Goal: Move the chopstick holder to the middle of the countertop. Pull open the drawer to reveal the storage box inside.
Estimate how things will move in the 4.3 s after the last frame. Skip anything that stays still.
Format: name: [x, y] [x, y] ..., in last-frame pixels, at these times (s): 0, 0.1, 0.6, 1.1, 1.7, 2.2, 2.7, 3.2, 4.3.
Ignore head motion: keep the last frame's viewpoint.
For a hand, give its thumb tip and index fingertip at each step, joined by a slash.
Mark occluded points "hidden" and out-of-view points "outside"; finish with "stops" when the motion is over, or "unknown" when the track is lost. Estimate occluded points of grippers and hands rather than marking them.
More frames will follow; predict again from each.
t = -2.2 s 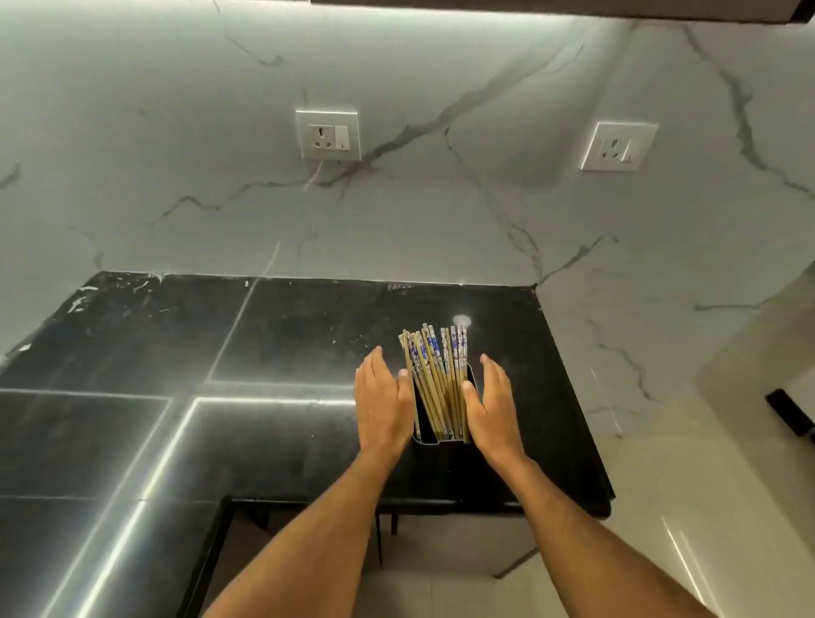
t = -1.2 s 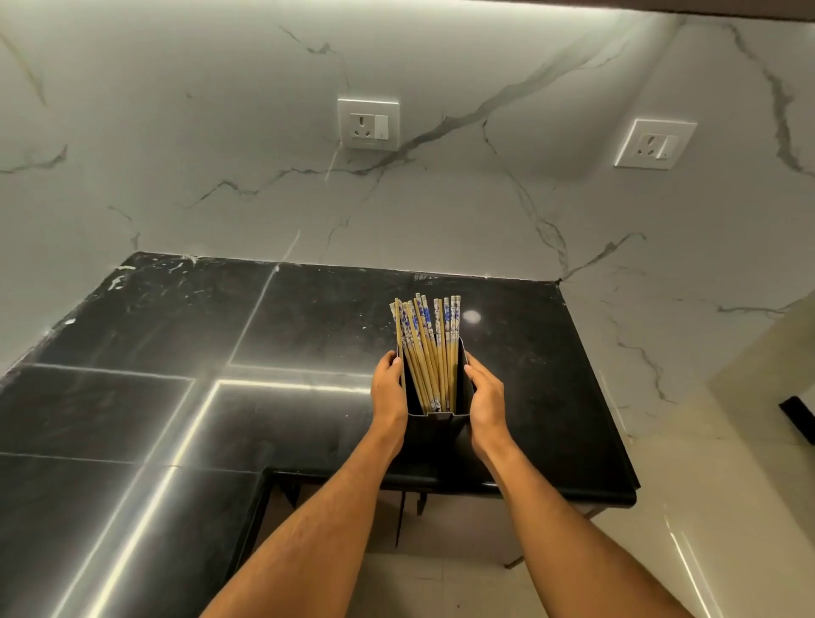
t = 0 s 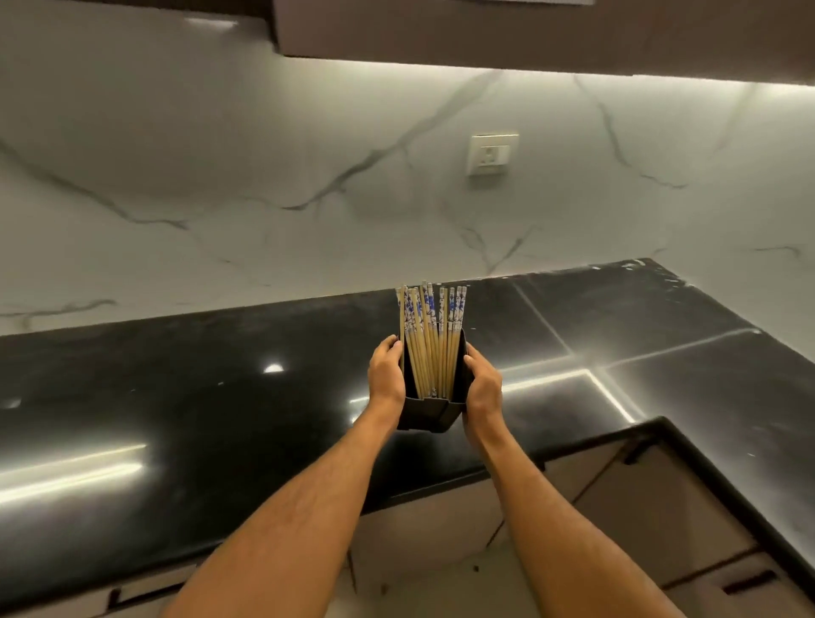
black chopstick holder: [433, 392] [384, 395] [197, 430] [152, 441] [156, 437] [125, 454] stops
drawer with black handle: hidden hidden [157, 588] [157, 588] [157, 588] [157, 588] [157, 588] [177, 574] outside
left hand: [399, 342]/[408, 341] [344, 347]/[357, 345] [138, 388]/[164, 379] [98, 406]/[127, 396] [94, 401]/[115, 392] [44, 478]/[37, 444] outside/[69, 607] [158, 604]/[171, 585] outside
right hand: [468, 356]/[446, 340] [417, 358]/[398, 344] [217, 387]/[197, 374] [170, 399]/[144, 392] [170, 394]/[171, 382] [150, 457]/[176, 426] outside/[150, 598] [156, 595]/[163, 587] outside

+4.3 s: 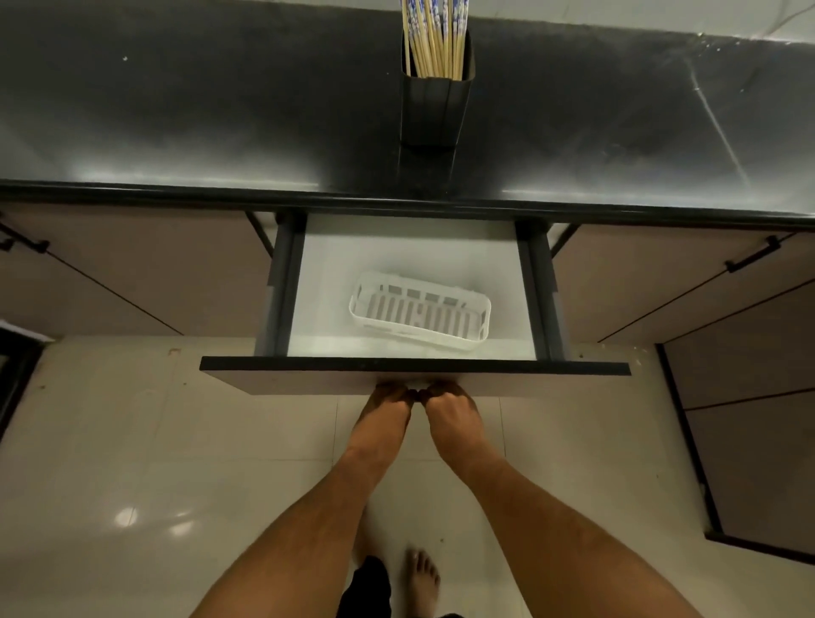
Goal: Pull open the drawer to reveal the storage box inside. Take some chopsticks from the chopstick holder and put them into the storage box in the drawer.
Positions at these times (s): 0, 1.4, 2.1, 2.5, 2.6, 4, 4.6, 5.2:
drawer with black handle: [414, 312] [426, 298] stops
left hand: [412, 400]/[415, 390] [410, 415]/[401, 366] [396, 142]/[378, 66] [409, 23]/outside [411, 22]/outside [401, 20]/[416, 26] outside/[413, 25] [410, 1]/[412, 12]
right hand: [428, 408]/[420, 391] [447, 414]/[462, 374] [455, 169]/[489, 115] [458, 50]/outside [456, 42]/outside [415, 26]/[416, 31] [416, 29]/[423, 29] [422, 32]/[422, 28]

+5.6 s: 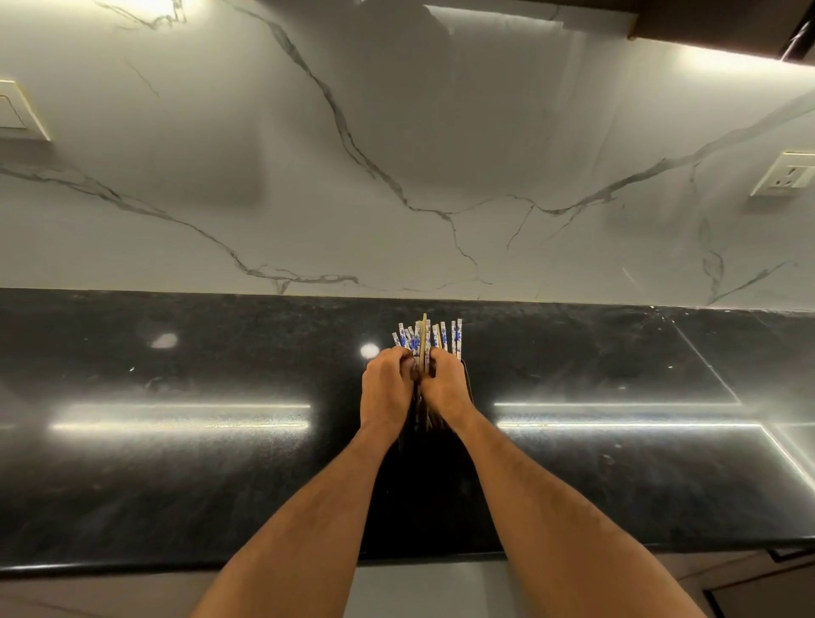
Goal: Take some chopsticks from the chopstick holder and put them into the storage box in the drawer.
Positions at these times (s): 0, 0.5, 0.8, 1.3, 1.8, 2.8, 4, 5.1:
bunch of blue-patterned wooden chopsticks: [424, 363] [431, 350] [440, 304] [447, 320] [452, 336] [423, 347] [422, 329] [459, 390]
left hand: [406, 359]/[411, 360] [421, 348]/[417, 338] [438, 349]/[446, 353] [441, 362]/[452, 369] [443, 376]/[456, 385] [424, 342]/[444, 340] [432, 342]/[444, 338] [453, 418]/[465, 420]
right hand: [422, 372]/[420, 363] [425, 346]/[427, 337] [436, 300]/[432, 291] [454, 298]/[449, 300] [458, 306]/[463, 306] [441, 332]/[425, 318] [480, 356]/[431, 349] [477, 339]/[486, 302]

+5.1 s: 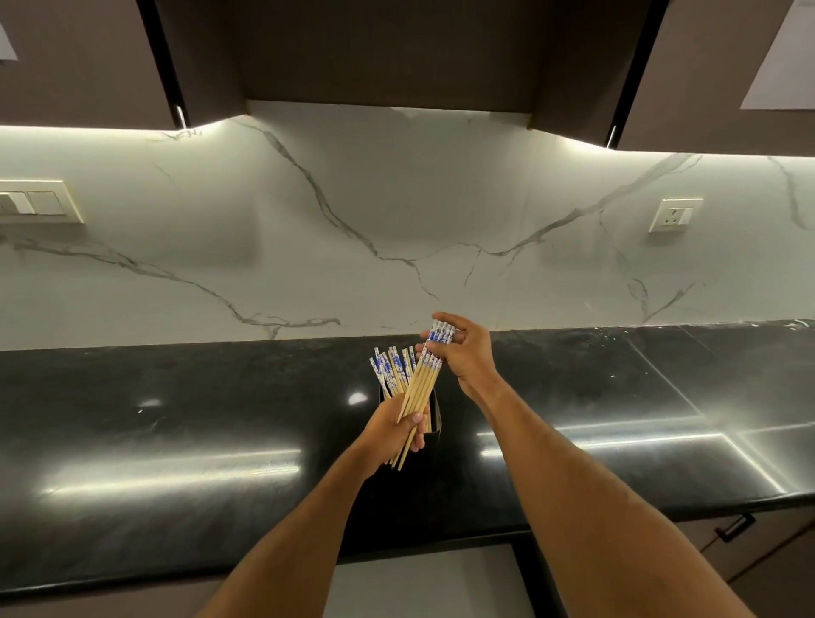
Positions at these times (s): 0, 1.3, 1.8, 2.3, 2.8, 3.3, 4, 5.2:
bunch of blue-patterned wooden chopsticks: [420, 390] [450, 539] outside outside outside outside outside outside
left hand: [417, 412]/[427, 414] [436, 565]/[438, 560] outside outside outside outside outside outside
right hand: [430, 348]/[436, 320] [479, 506]/[489, 476] outside/[455, 614] outside outside outside outside outside

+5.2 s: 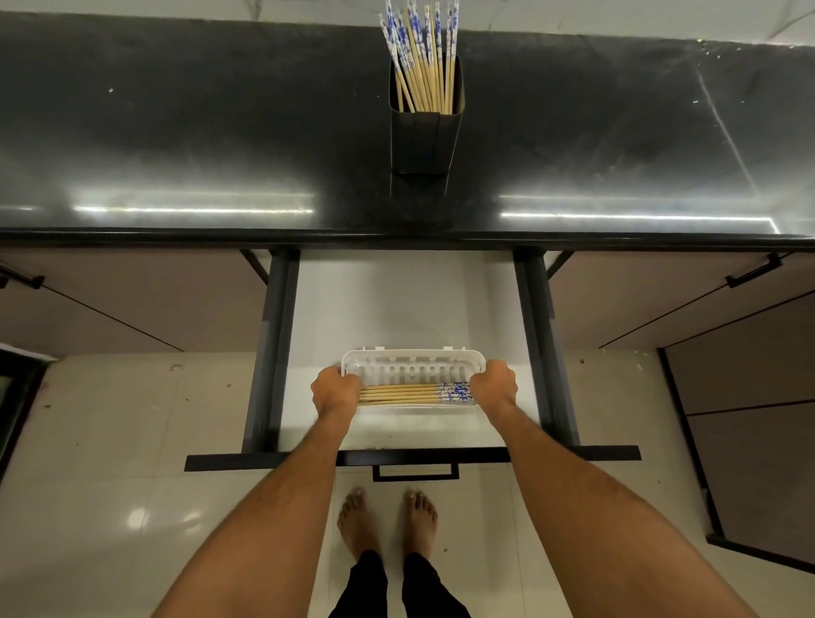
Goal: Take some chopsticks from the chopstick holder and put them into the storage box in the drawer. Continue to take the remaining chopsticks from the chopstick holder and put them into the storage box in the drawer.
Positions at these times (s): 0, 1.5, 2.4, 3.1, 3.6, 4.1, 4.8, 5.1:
bunch of blue-patterned wooden chopsticks: hidden hidden hidden hidden [412, 32] outside outside [485, 12]
left hand: [350, 371]/[350, 374] [388, 62]/[378, 48] [391, 59]/[398, 50] [383, 54]/[391, 35] [387, 36]/[391, 17] [414, 8]/[419, 4] [443, 16]/[461, 18] [472, 52]/[490, 58]
right hand: [470, 378]/[478, 373] [433, 69]/[434, 59] [399, 56]/[397, 55] [404, 67]/[401, 57] [407, 46]/[409, 39] outside outside outside

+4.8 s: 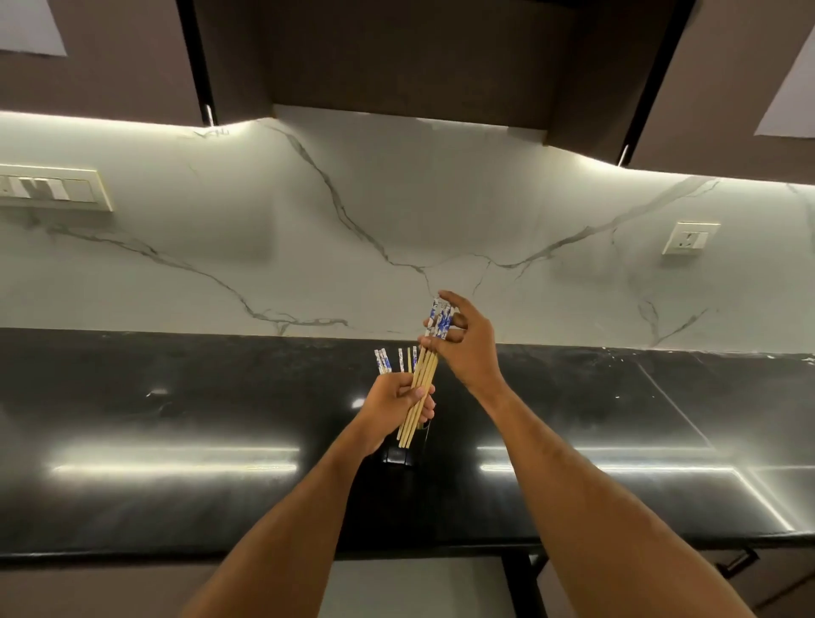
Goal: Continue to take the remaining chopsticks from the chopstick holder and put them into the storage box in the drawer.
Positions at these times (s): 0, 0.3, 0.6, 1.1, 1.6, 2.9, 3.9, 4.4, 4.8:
bunch of blue-patterned wooden chopsticks: [423, 375] [450, 409] [475, 438] [488, 480] [445, 498] outside outside outside outside
left hand: [418, 391]/[430, 391] [440, 423]/[453, 425] [462, 454]/[475, 447] [472, 492]/[483, 488] [441, 507]/[447, 503] outside outside outside outside
right hand: [424, 341]/[442, 296] [449, 367]/[473, 306] [474, 391]/[492, 338] [482, 422]/[499, 367] [451, 440]/[485, 382] outside outside outside outside

